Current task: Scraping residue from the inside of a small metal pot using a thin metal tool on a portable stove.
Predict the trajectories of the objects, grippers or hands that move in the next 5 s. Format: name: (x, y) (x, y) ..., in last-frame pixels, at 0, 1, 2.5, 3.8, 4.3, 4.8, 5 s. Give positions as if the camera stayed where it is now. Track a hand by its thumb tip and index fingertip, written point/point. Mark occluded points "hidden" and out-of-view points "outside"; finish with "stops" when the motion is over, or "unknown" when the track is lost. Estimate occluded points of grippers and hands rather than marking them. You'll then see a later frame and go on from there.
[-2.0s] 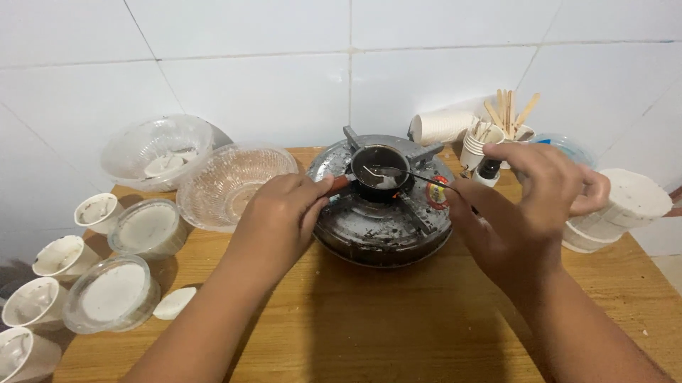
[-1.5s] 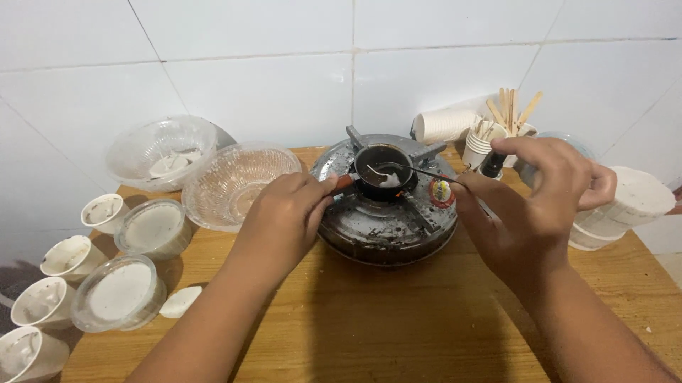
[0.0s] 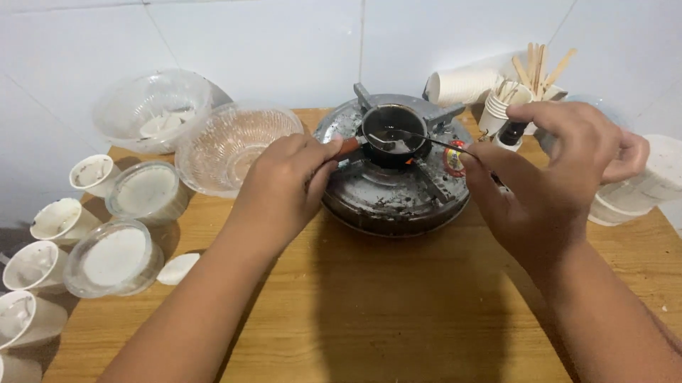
small black metal pot with wooden handle: (392, 134) (394, 130) (394, 133) (388, 162) stops
thin metal spoon: (442, 145) (446, 136) (441, 137) (442, 155) (445, 170) (445, 151) (442, 157)
left hand: (328, 161)/(346, 142) (330, 165)/(341, 138) (330, 159)/(342, 141) (325, 205)/(334, 179) (329, 202)/(340, 178) (332, 202)/(336, 176) (331, 201)/(334, 172)
right hand: (478, 137)/(478, 165) (487, 148)/(488, 162) (476, 141)/(483, 151) (494, 153)/(492, 179) (492, 160)/(487, 183) (487, 155)/(491, 171) (480, 154)/(491, 183)

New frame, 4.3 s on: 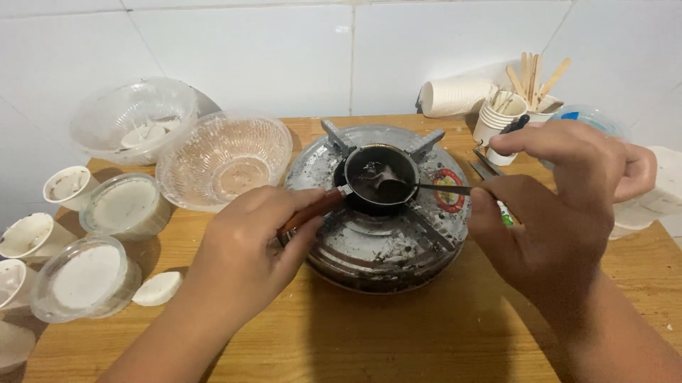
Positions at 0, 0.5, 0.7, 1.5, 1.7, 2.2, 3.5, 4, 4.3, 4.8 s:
thin metal spoon: (437, 187) (437, 167) (434, 173) (431, 177) (431, 174) (433, 172) (436, 183) (436, 183) (436, 183) (428, 179)
right hand: (487, 177)/(483, 201) (482, 171)/(486, 187) (475, 170)/(487, 200) (477, 168)/(482, 194) stops

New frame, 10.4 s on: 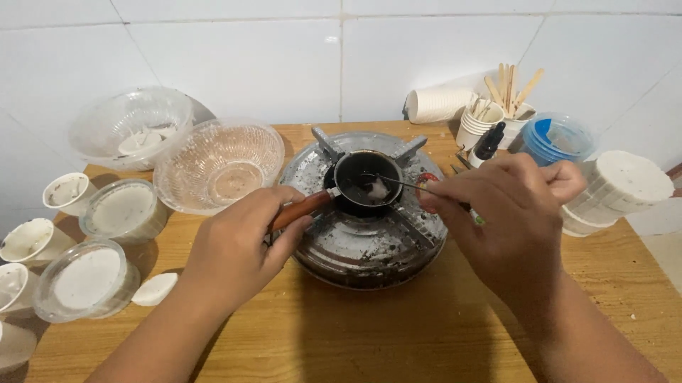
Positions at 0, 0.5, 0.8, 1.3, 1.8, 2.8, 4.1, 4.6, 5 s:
thin metal spoon: (410, 185) (404, 201) (411, 205) (412, 187) (420, 193) (418, 176) (420, 174) (423, 170) (413, 186)
right hand: (425, 189)/(434, 200) (412, 209)/(423, 213) (434, 196)/(439, 220) (429, 189)/(424, 201) (446, 190)/(444, 203) (440, 181)/(440, 196) (461, 179)/(457, 193) (452, 176)/(453, 194) (438, 183)/(437, 199)

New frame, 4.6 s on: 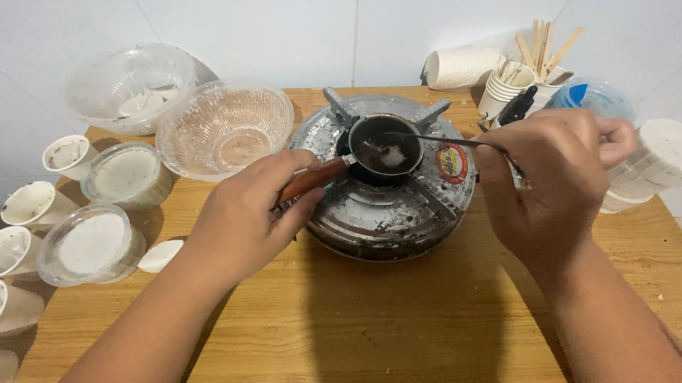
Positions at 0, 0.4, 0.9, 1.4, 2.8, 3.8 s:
thin metal spoon: (441, 139) (430, 157) (436, 152) (438, 150) (441, 142) (440, 143)
right hand: (483, 140)/(482, 160) (466, 147)/(463, 165) (476, 147)/(476, 164) (486, 143)/(485, 165) (486, 140)/(483, 163) (482, 143)/(473, 165)

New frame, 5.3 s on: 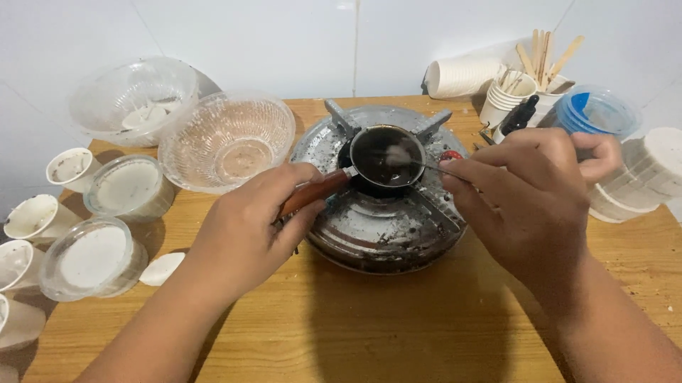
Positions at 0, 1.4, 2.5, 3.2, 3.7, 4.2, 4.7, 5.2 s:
thin metal spoon: (433, 167) (440, 165) (442, 160) (441, 176) (441, 164) (447, 159) (443, 165) (441, 165)
right hand: (448, 161)/(450, 179) (496, 159)/(483, 173) (480, 165)/(476, 177) (475, 175)/(474, 188) (480, 167)/(481, 188) (487, 161)/(485, 187) (481, 165)/(480, 181) (474, 169)/(476, 185)

